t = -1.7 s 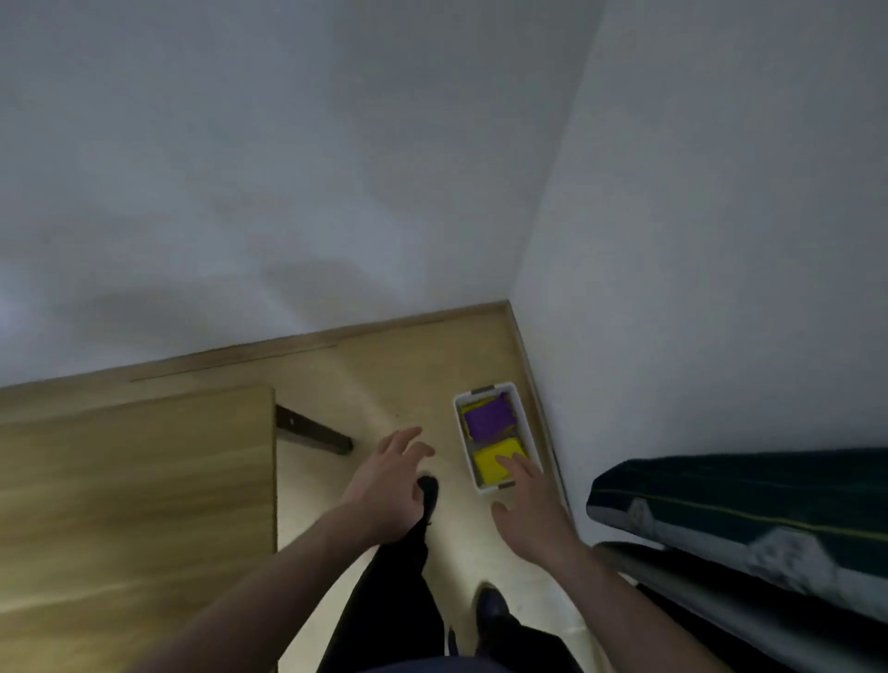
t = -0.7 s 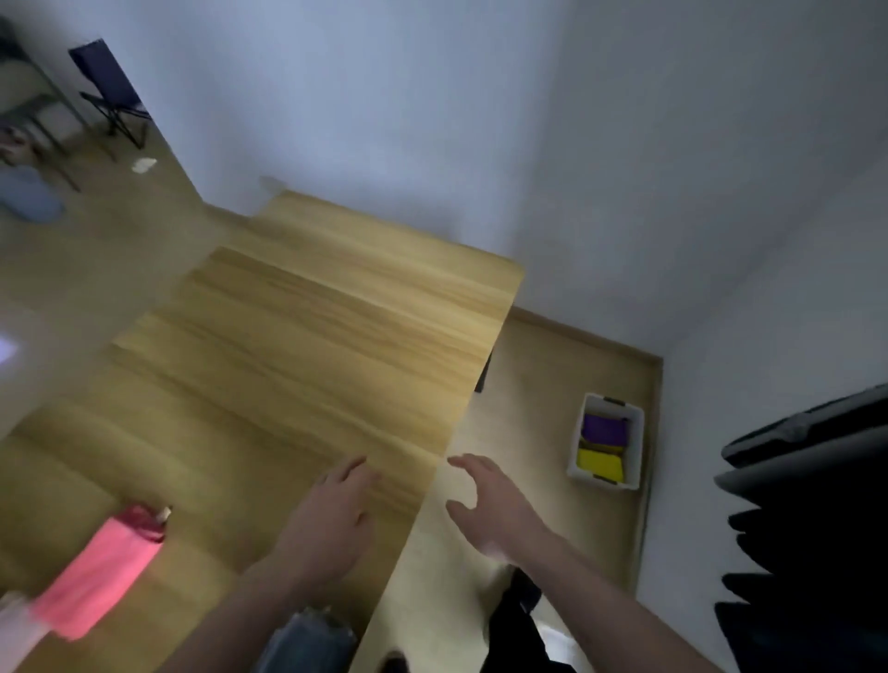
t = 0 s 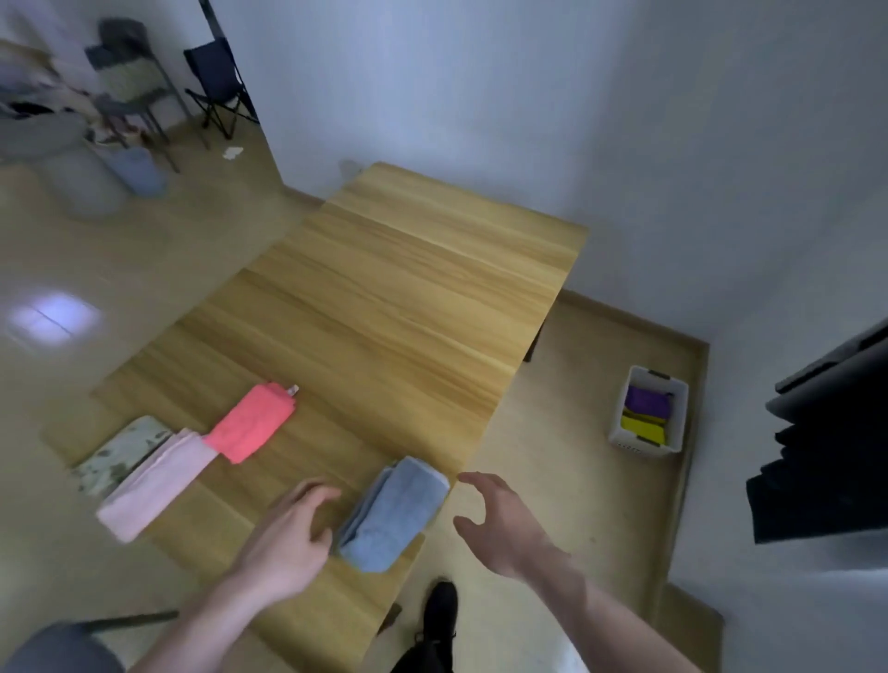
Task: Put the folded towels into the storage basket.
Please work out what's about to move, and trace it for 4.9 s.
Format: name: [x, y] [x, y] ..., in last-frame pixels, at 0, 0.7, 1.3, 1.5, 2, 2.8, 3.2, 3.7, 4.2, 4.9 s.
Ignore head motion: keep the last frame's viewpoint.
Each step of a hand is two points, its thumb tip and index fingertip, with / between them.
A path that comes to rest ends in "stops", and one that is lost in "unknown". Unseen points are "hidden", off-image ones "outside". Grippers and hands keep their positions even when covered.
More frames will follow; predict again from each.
coral pink folded towel: [253, 422] [253, 422] [256, 426] [263, 429] [291, 450] [507, 494] [554, 420] [580, 351] [653, 317] [707, 291]
blue-grey folded towel: [394, 513] [394, 513] [414, 527] [406, 528] [420, 543] [599, 564] [632, 484] [649, 411] [712, 378] [725, 371]
left hand: [328, 529]/[342, 492] [206, 522]/[228, 486] [236, 422]/[222, 427] [240, 432]/[226, 425] [276, 445]/[281, 437] [505, 490]/[502, 453] [555, 405]/[551, 375] [573, 332]/[577, 306] [652, 294]/[656, 277] [710, 266]/[714, 264]
right hand: [460, 515]/[462, 469] [399, 540]/[423, 494] [375, 511]/[427, 518] [358, 508]/[406, 521] [387, 529]/[410, 530] [615, 578]/[627, 573] [654, 474]/[662, 477] [662, 385]/[669, 392] [729, 351]/[731, 366] [746, 333]/[735, 364]

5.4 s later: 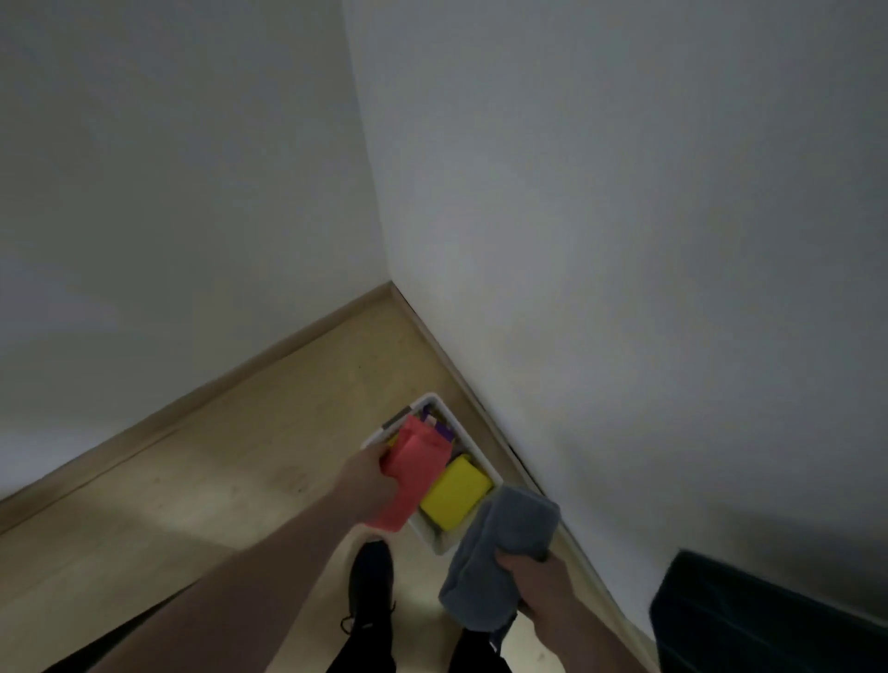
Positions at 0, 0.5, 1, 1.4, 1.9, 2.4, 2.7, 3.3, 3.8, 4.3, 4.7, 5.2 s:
coral pink folded towel: [412, 469] [432, 445] [426, 442] [417, 441] stops
blue-grey folded towel: [498, 555] [460, 505] [453, 498] [456, 498] [458, 507] stops
left hand: [391, 486]/[390, 454] [418, 452]/[415, 438] [414, 461]/[409, 423] [406, 479]/[420, 454] [390, 499]/[414, 460] outside outside unknown
right hand: [488, 558]/[498, 561] [449, 503]/[463, 507] [443, 509]/[477, 498] [432, 526]/[455, 490] [447, 524]/[453, 482] outside/[451, 649] outside unknown

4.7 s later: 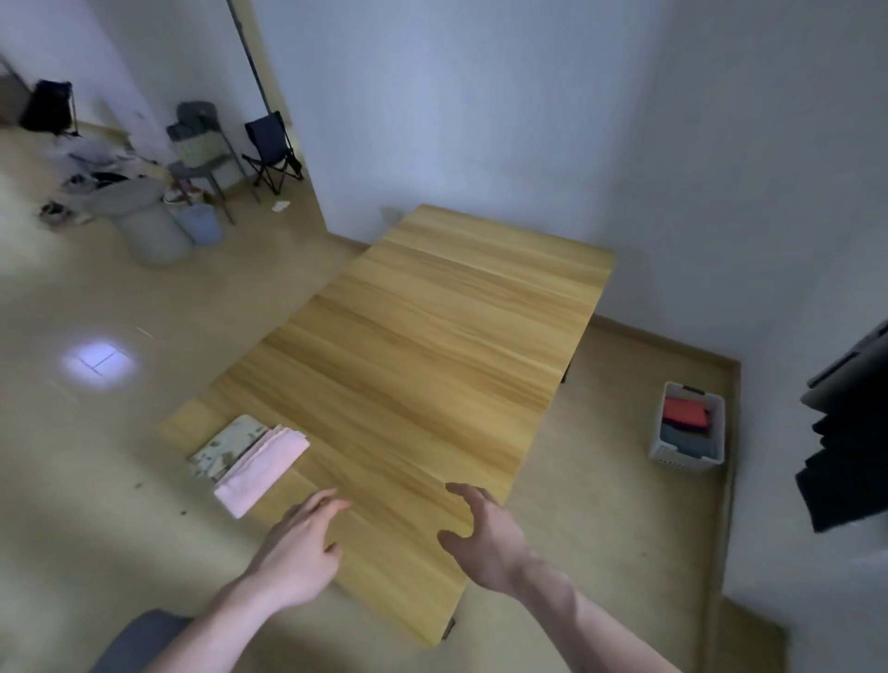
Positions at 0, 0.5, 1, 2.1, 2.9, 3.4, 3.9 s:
pale pink folded towel: [261, 470] [261, 470] [261, 470] [365, 455] [606, 538] [713, 539] [725, 413]
green leaf-patterned folded towel: [228, 445] [228, 445] [238, 445] [306, 417] [510, 478] [606, 466] [636, 366]
left hand: [340, 541]/[353, 494] [227, 471]/[246, 446] [214, 440]/[217, 425] [299, 409]/[304, 399] [505, 472]/[508, 463] [620, 461]/[620, 453] [651, 351]/[649, 350]
right hand: [445, 529]/[451, 480] [337, 487]/[360, 458] [273, 466]/[308, 463] [361, 435]/[364, 434] [624, 528]/[616, 523] [754, 531]/[740, 524] [755, 389]/[749, 390]

